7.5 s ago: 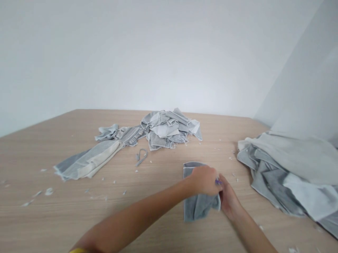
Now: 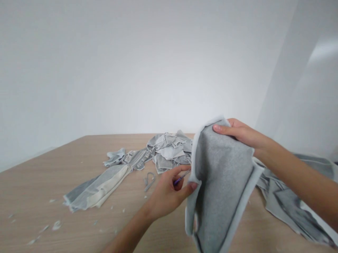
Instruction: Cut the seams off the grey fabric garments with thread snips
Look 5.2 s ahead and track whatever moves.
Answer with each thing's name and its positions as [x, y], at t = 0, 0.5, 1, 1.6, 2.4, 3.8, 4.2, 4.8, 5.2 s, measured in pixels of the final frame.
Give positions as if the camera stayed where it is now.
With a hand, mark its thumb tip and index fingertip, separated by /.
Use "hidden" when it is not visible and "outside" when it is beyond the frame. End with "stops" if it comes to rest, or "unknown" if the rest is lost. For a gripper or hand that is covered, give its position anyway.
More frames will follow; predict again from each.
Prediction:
purple thread snips: [179, 181] [162, 192] [170, 187] [188, 183] [171, 175] [149, 126] [160, 125] [178, 185] [177, 193]
angular grey fabric panel with pale curled edges: [222, 183] [225, 188] [233, 183] [231, 187] [222, 190] [225, 169] [225, 216] [189, 246] [183, 246]
left hand: [197, 184]/[194, 176] [181, 191]/[172, 202] [190, 186]/[186, 180] [189, 177]/[190, 171] [172, 168]/[174, 164] [164, 135]/[162, 127] [175, 145]/[174, 131] [184, 189]/[181, 189] [177, 195]/[180, 192]
right hand: [211, 129]/[211, 136] [223, 141]/[223, 141] [209, 144]/[217, 148] [207, 144]/[216, 149] [218, 143]/[223, 148] [253, 124]/[251, 131] [264, 140]/[270, 151] [233, 188]/[234, 195] [243, 200]/[242, 205]

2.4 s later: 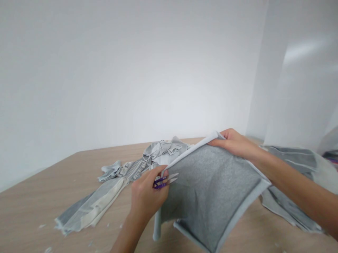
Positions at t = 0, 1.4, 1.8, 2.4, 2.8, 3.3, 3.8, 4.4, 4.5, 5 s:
purple thread snips: [164, 181] [138, 137] [147, 135] [175, 192] [175, 200] [163, 216] outside [141, 234] [140, 243] outside
angular grey fabric panel with pale curled edges: [211, 190] [211, 169] [213, 214] outside outside [189, 252] [203, 248] [195, 231] [193, 234] [190, 234]
left hand: [165, 175]/[166, 170] [152, 144]/[150, 136] [162, 152]/[161, 139] [182, 195]/[179, 195] [175, 202]/[178, 199] [171, 217]/[172, 221] outside [150, 245]/[146, 240] [147, 243]/[145, 234] outside/[146, 245]
right hand: [203, 146]/[210, 150] [232, 126]/[234, 132] [244, 139]/[251, 148] [228, 188]/[230, 195] [240, 199]/[239, 204] [248, 237]/[238, 239] [259, 233]/[254, 229] [231, 204]/[228, 199] [229, 205]/[224, 195] [226, 217]/[218, 202]

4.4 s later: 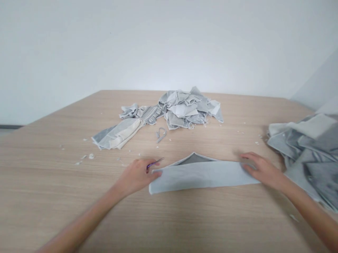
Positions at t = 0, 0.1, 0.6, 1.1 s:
purple thread snips: [153, 164] [152, 170] [157, 182] [155, 174]
left hand: [160, 174]/[158, 169] [158, 171]/[157, 165] [161, 182]/[157, 171] [160, 176]/[159, 169]
right hand: [245, 165]/[241, 159] [241, 165]/[238, 155] [234, 172]/[229, 159] [233, 172]/[238, 176]

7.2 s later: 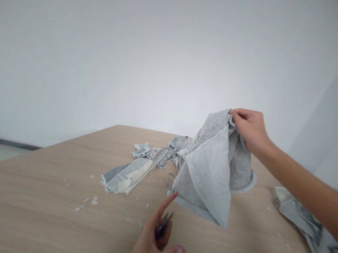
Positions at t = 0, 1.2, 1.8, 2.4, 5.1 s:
purple thread snips: [164, 224] [191, 212] [184, 217] [201, 231] hidden
long light grey garment piece: [214, 165] [281, 214] [282, 236] outside [254, 250]
left hand: [183, 244]/[174, 195] [206, 210]/[209, 212] [207, 215]/[202, 223] [201, 229]/[206, 235] unknown

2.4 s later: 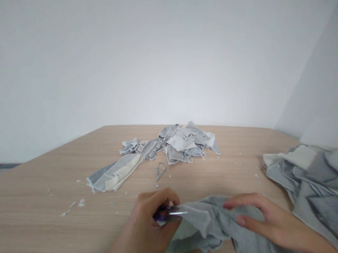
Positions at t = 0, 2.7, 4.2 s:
purple thread snips: [169, 214] hidden outside
long light grey garment piece: [222, 225] [226, 219] [226, 220]
right hand: [241, 226]/[230, 212] outside outside

